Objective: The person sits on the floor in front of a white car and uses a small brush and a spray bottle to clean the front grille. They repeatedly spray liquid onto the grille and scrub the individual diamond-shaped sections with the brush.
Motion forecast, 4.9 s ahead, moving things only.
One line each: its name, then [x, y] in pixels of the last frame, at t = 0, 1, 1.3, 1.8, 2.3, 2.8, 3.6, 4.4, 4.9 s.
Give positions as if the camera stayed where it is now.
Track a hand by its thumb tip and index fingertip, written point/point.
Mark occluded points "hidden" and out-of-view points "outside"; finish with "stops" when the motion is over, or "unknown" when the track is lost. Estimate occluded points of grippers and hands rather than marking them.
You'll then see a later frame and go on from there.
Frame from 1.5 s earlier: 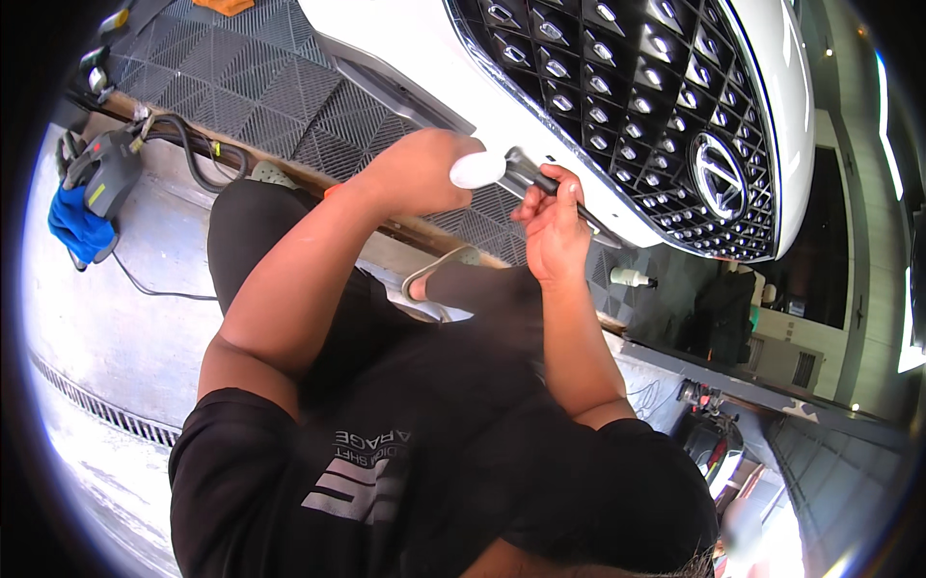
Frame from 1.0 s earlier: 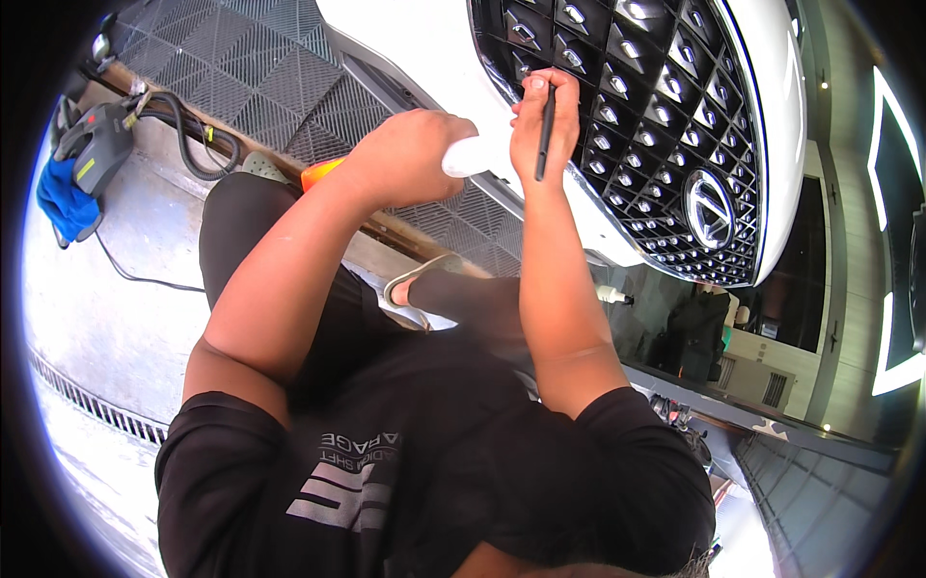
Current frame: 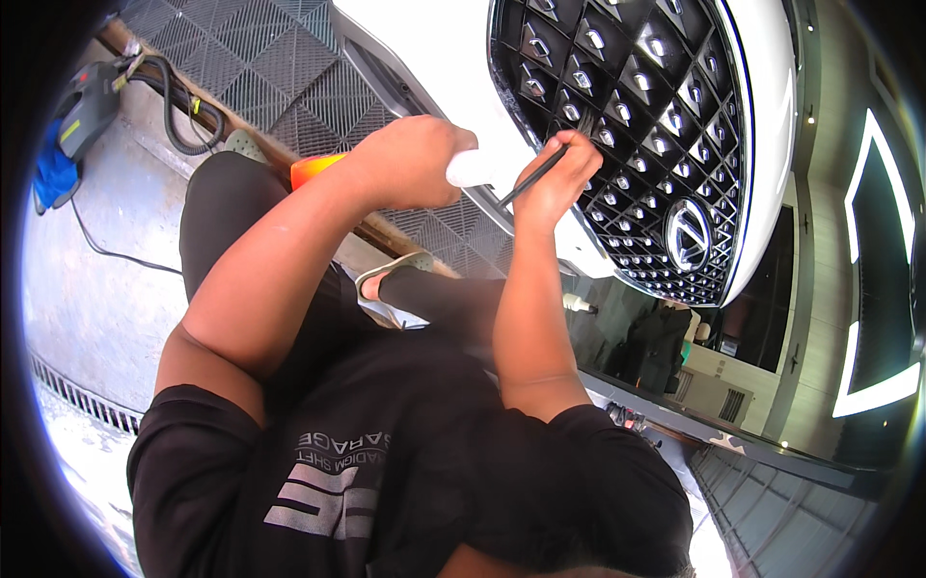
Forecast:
orange spray bottle with white trigger head: [463, 169] [472, 176] [475, 175] [472, 170] [471, 170] [463, 164] [457, 161] [442, 160] [458, 156]
small black detailing brush: [547, 165] [542, 162] [547, 206] [547, 159] [541, 146] [558, 157] [533, 193] [567, 168] [562, 226]
left hand: [447, 185]/[460, 154] [450, 191]/[471, 155] [448, 188]/[463, 160] [447, 184]/[460, 159] [448, 187]/[460, 161] [441, 176]/[455, 151] [441, 180]/[460, 142] [434, 174]/[446, 147] [436, 171]/[460, 136]
right hand: [556, 136]/[565, 130] [549, 164]/[575, 122] [556, 181]/[572, 158] [580, 113]/[569, 122] [558, 105]/[562, 102] [579, 122]/[574, 133] [560, 175]/[549, 153] [603, 135]/[589, 138] [586, 208]/[593, 175]

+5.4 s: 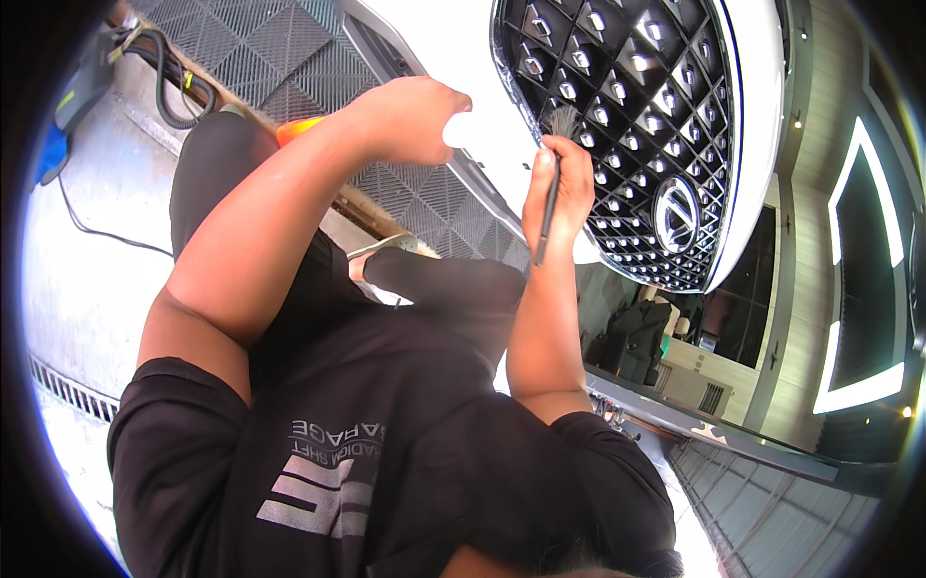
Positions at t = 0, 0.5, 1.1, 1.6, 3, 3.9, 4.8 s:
orange spray bottle with white trigger head: [459, 131] [454, 137] [454, 137] [453, 136] [461, 152] [448, 143] [447, 143]
small black detailing brush: [554, 182] [571, 124] [540, 114] [526, 110] [524, 182] [564, 156] [525, 137]
left hand: [436, 141]/[451, 117] [430, 153]/[451, 125] [436, 152]/[455, 117] [431, 155]/[451, 127] [442, 166]/[460, 148] [436, 156]/[451, 134] [434, 154]/[451, 134]
right hand: [542, 156]/[549, 144] [564, 101]/[566, 102] [531, 100]/[548, 94] [522, 102]/[530, 104] [545, 174]/[517, 162] [580, 138]/[560, 119] [548, 123]/[551, 118]

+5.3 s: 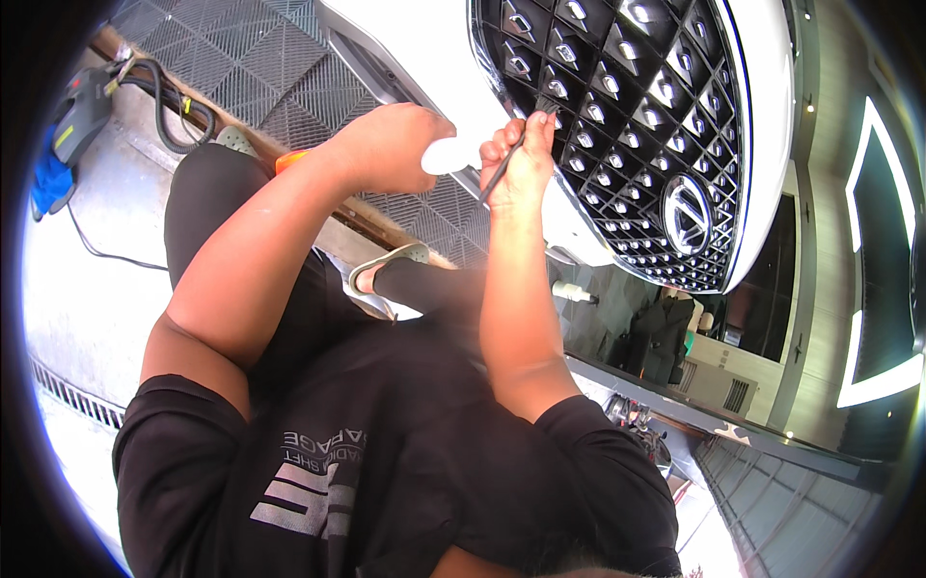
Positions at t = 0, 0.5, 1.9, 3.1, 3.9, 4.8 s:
orange spray bottle with white trigger head: [440, 158] [436, 151] [383, 120] [407, 193] [365, 159] [357, 147]
small black detailing brush: [515, 147] [544, 171] hidden hidden [543, 166] [536, 156]
left hand: [425, 174]/[438, 150] [419, 168]/[437, 143] [365, 144]/[394, 95] [400, 215]/[429, 182] [351, 183]/[382, 138] [341, 174]/[374, 126]
right hand: [562, 119]/[537, 131] [569, 136]/[556, 152] [337, 261]/[336, 244] [362, 203]/[360, 203] [556, 140]/[562, 130] [564, 136]/[549, 142]

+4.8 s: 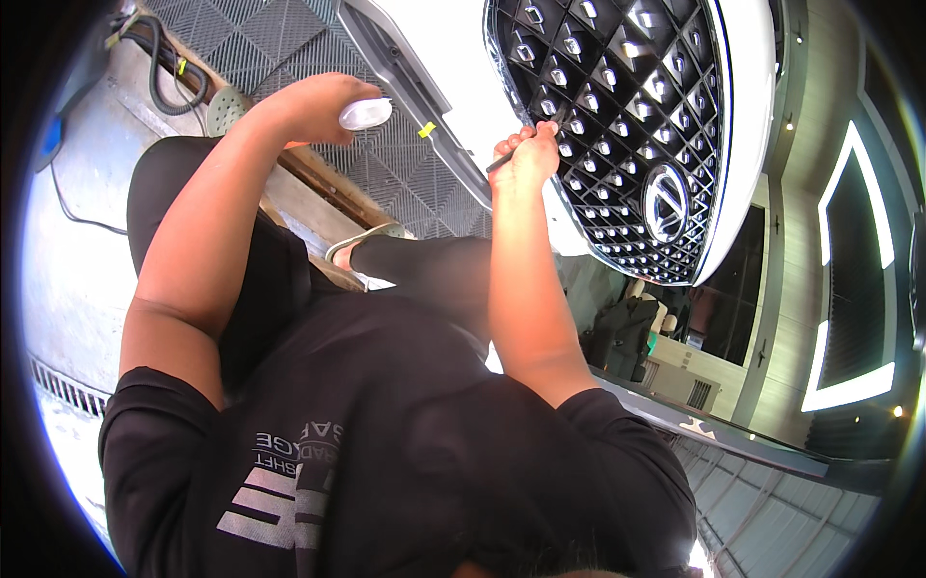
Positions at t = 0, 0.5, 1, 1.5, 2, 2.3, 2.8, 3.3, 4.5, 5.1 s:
orange spray bottle with white trigger head: [359, 116] [369, 123] [363, 121] [367, 122] [378, 136] [374, 130] [379, 132] [375, 137] [370, 136] [446, 215]
small black detailing brush: [527, 143] [528, 155] [519, 140] [516, 149] [519, 132] [515, 125] [495, 122] [491, 121] [488, 127] [474, 167]
left hand: [341, 140]/[378, 98] [349, 145]/[386, 104] [345, 145]/[382, 102] [347, 144]/[382, 104] [348, 151]/[389, 113] [349, 148]/[388, 108] [350, 152]/[389, 115] [347, 162]/[386, 126] [345, 156]/[383, 119] [458, 237]/[460, 189]
right hand: [555, 127]/[541, 131] [555, 138]/[529, 136] [547, 133]/[526, 131] [531, 128]/[521, 122] [513, 122]/[531, 97] [512, 108]/[523, 91] [510, 83]/[524, 80] [505, 85]/[531, 85] [499, 95]/[519, 85] [372, 238]/[392, 192]

